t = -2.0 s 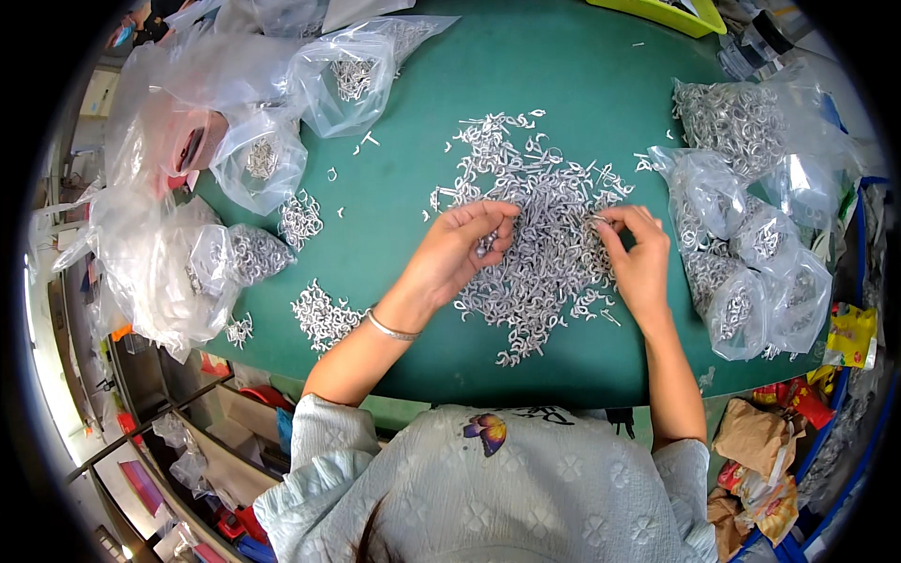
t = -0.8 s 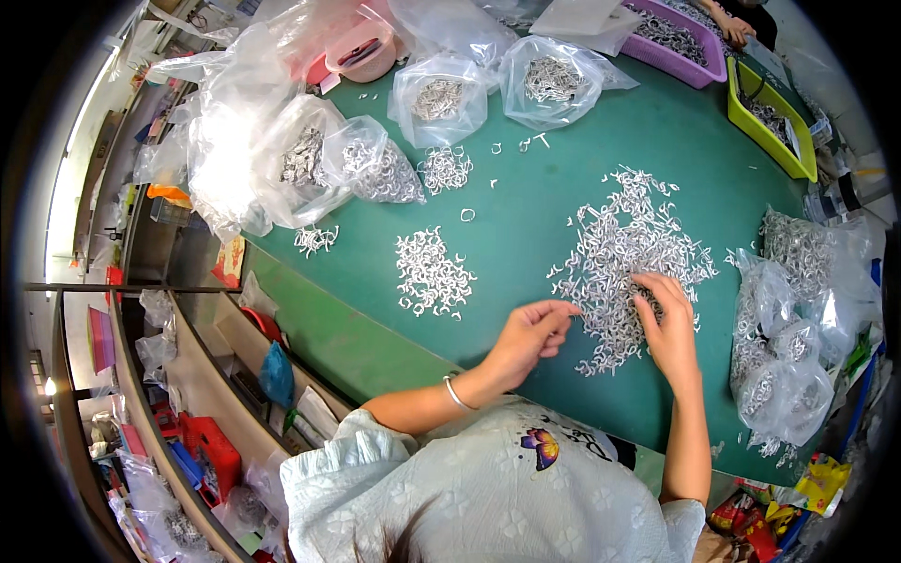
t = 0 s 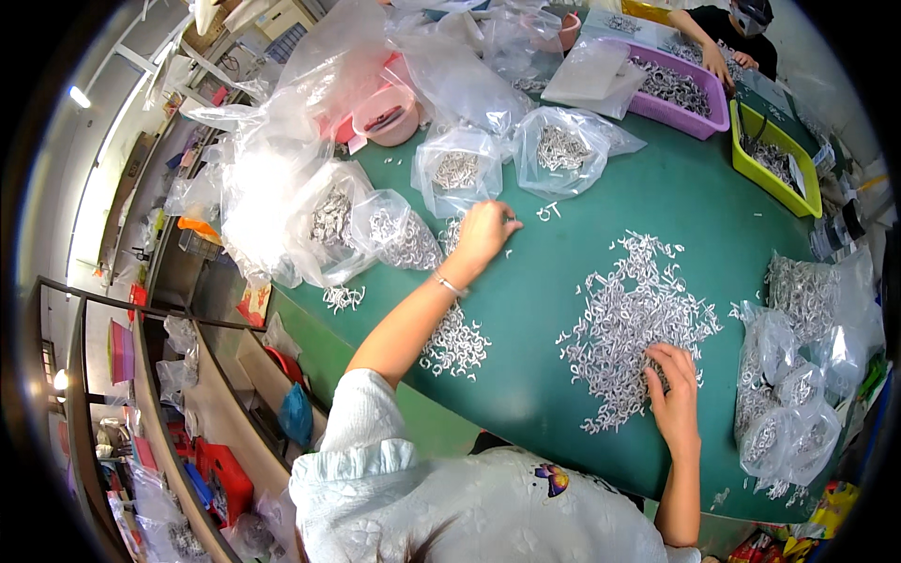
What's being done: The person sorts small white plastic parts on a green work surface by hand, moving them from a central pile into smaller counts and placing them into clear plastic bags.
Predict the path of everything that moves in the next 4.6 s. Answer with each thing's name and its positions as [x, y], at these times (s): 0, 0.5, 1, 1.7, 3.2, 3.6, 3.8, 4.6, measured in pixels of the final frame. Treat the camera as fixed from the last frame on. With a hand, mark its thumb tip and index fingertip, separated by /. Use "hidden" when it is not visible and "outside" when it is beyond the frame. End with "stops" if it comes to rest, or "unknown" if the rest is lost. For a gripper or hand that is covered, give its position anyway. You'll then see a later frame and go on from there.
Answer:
handful of small white plastic parts: hidden hidden hidden hidden hidden [536, 294] [538, 345] [563, 414]
left hand: [515, 225]/[505, 218] [504, 224]/[494, 222] [536, 215]/[529, 212] [536, 220]/[526, 218] [531, 270]/[525, 265] [549, 271]/[561, 277] [545, 313]/[550, 329] [584, 395]/[594, 389]
right hand: [652, 373]/[653, 355] [663, 372]/[664, 355] [674, 366]/[674, 351] [674, 370]/[675, 356] [679, 366]/[678, 355] [683, 365]/[682, 353] [647, 384]/[660, 349] [615, 366]/[638, 331]

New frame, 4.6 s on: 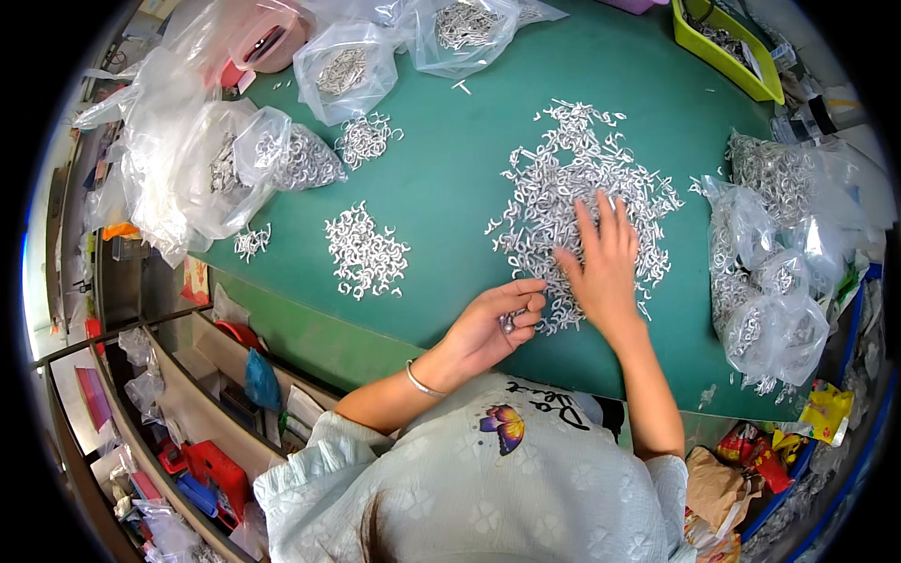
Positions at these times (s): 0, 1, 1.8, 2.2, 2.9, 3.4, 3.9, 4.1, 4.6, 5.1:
large pile of white plastic parts: [577, 208] [574, 213] [585, 210] [585, 217] [585, 217] [585, 217] [585, 217] [585, 217] [585, 217] [592, 223]
handful of small white plastic parts: [510, 320] hidden [511, 325] [522, 320] [634, 337] [704, 346] [790, 367] [784, 382] hidden hidden
left hand: [529, 293]/[540, 285] [506, 257]/[531, 255] [529, 305]/[547, 287] [528, 293]/[546, 285] [603, 312]/[623, 301] [561, 268]/[576, 264] [533, 276]/[545, 271] [537, 273]/[549, 268] [531, 253]/[545, 252] [568, 172]/[576, 142]
right hand: [561, 254]/[580, 212] [613, 286]/[621, 253] [559, 321]/[567, 273] [620, 323]/[627, 298] [592, 301]/[568, 291] [725, 326]/[716, 314] [805, 364]/[806, 344] [797, 379]/[797, 358] [804, 346]/[798, 332] [599, 333]/[605, 294]

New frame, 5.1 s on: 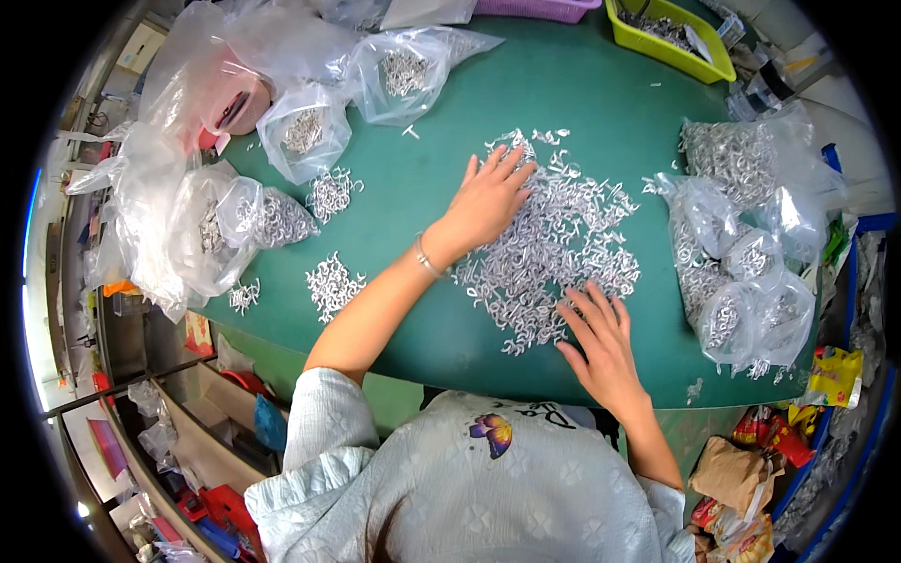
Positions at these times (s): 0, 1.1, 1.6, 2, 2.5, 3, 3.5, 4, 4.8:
left hand: [519, 196]/[524, 165] [504, 336]/[517, 312] [490, 325]/[496, 309] [531, 377]/[534, 353] [522, 372]/[531, 357] [544, 376]/[558, 351] [535, 373]/[545, 358] [539, 368]/[553, 350] [528, 384]/[536, 368]
right hand: [568, 345]/[566, 308] [567, 357]/[567, 320] [541, 389]/[544, 346] [547, 389]/[548, 342] [566, 379]/[576, 333] [564, 346]/[575, 301] [561, 390]/[569, 346] [605, 366]/[616, 332] [559, 360]/[570, 323]

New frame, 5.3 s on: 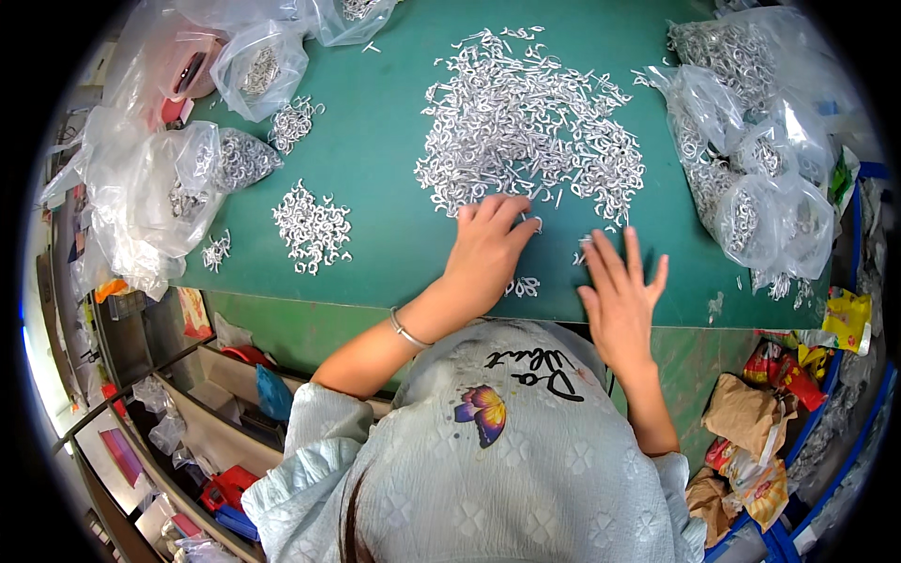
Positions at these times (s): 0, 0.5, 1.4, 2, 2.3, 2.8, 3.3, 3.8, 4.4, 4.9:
left hand: [515, 244]/[539, 220] [508, 231]/[517, 218] [529, 303]/[544, 271] [473, 280]/[472, 266] [443, 226]/[444, 199] [443, 242]/[450, 206] [475, 287]/[473, 251] [476, 288]/[478, 265] [492, 287]/[497, 260] [486, 285]/[497, 256]
right hand: [575, 292]/[583, 246] [575, 262]/[584, 218] [546, 321]/[550, 272] [483, 241]/[461, 204] [500, 235]/[487, 190] [508, 286]/[505, 232] [511, 249]/[515, 195] [512, 285]/[513, 230] [533, 263]/[534, 209] [524, 287]/[521, 237]

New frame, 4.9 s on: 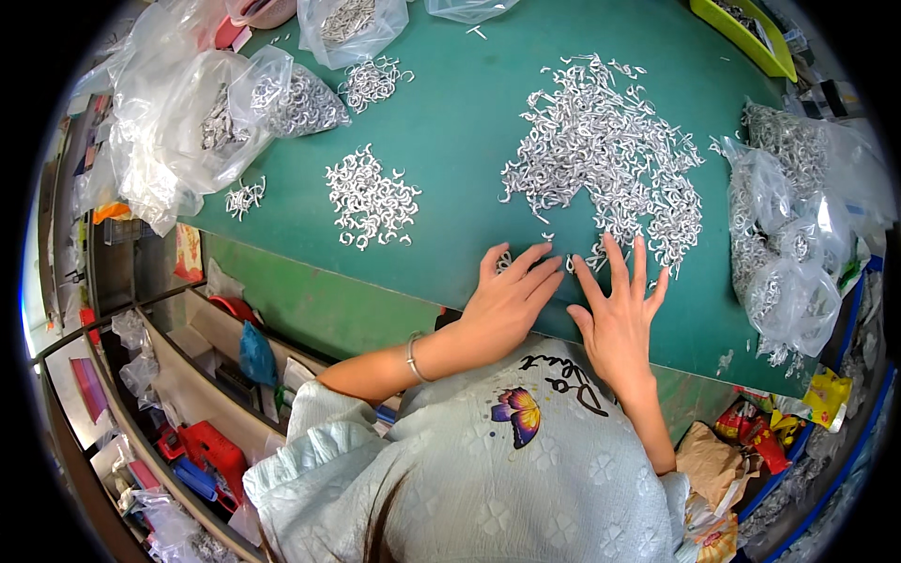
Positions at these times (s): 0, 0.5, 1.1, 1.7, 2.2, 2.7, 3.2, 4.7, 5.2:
left hand: [535, 299]/[554, 274] [541, 316]/[554, 293] [528, 294]/[537, 263] [514, 228]/[532, 203] [494, 242]/[507, 224] [506, 273]/[517, 251] [486, 221]/[491, 195] [538, 313]/[542, 268] [539, 297]/[545, 260]
right hand: [570, 309]/[580, 262] [583, 302]/[586, 262] [558, 257]/[560, 211] [550, 251]/[551, 204] [561, 278]/[570, 233] [544, 316]/[545, 269] [551, 248]/[544, 203] [569, 287]/[571, 237] [546, 254]/[551, 200]

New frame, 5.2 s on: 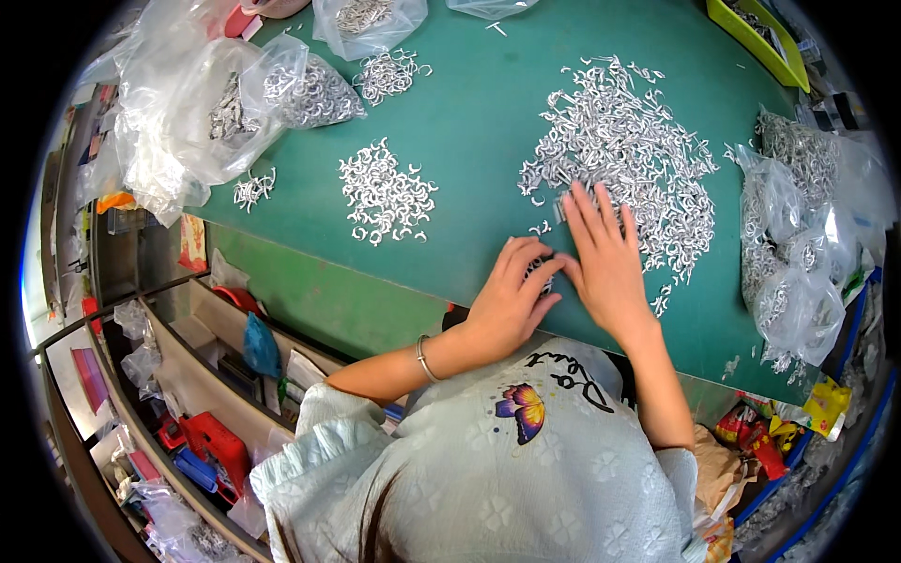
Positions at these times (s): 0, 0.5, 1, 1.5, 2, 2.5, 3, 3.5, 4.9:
bunch of white diamond-shaped plastic links: [539, 273] [539, 273] [539, 273] [539, 273] hidden hidden hidden [520, 293] [477, 308]
left hand: [553, 298]/[561, 261] [540, 228]/[564, 210] [557, 238]/[578, 222] [571, 230]/[582, 219] [547, 293]/[558, 279] [552, 304]/[558, 291] [546, 292]/[556, 277] [503, 343]/[518, 353] [492, 248]/[511, 264]
right hand: [561, 255]/[568, 201] [608, 289]/[620, 246] [586, 308]/[602, 257] [575, 323]/[595, 273] [611, 260]/[629, 219] [596, 290]/[609, 248] [557, 341]/[566, 294] [528, 319]/[524, 266] [625, 278]/[616, 268]

